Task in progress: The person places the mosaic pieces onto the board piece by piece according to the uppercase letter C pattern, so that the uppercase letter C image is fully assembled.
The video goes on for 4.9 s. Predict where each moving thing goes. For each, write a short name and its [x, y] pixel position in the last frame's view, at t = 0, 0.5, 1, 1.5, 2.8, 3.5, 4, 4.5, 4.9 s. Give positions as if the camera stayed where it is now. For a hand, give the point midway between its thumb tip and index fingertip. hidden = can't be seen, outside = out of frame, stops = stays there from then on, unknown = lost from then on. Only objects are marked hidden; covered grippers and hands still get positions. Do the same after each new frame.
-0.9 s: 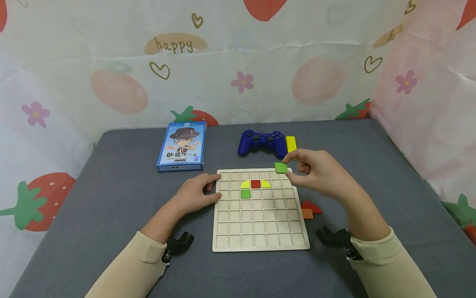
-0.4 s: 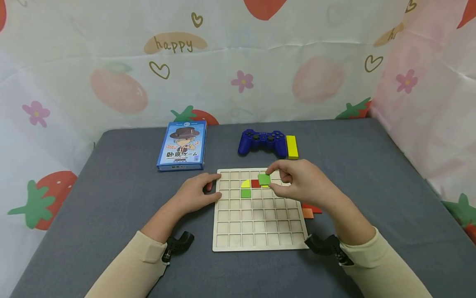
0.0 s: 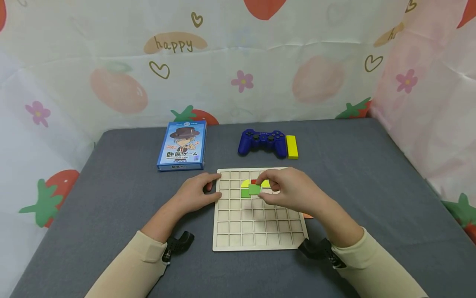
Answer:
green square mosaic tile: [254, 190] [248, 200] stops
right hand: [255, 189] [248, 198] [246, 202] [246, 201] [274, 171] [301, 195] [300, 201] [298, 202] [299, 196]

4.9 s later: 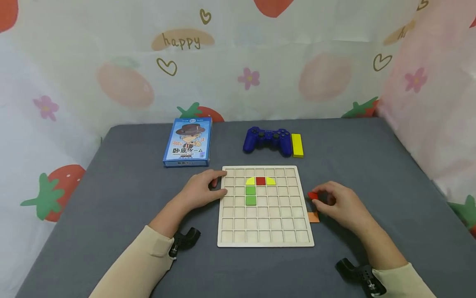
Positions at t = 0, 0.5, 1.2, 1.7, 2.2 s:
red quarter-circle mosaic tile: [313, 195] [294, 169] [249, 213] [251, 209] [252, 209]
right hand: [304, 194] [287, 174] [244, 209] [247, 211] unknown

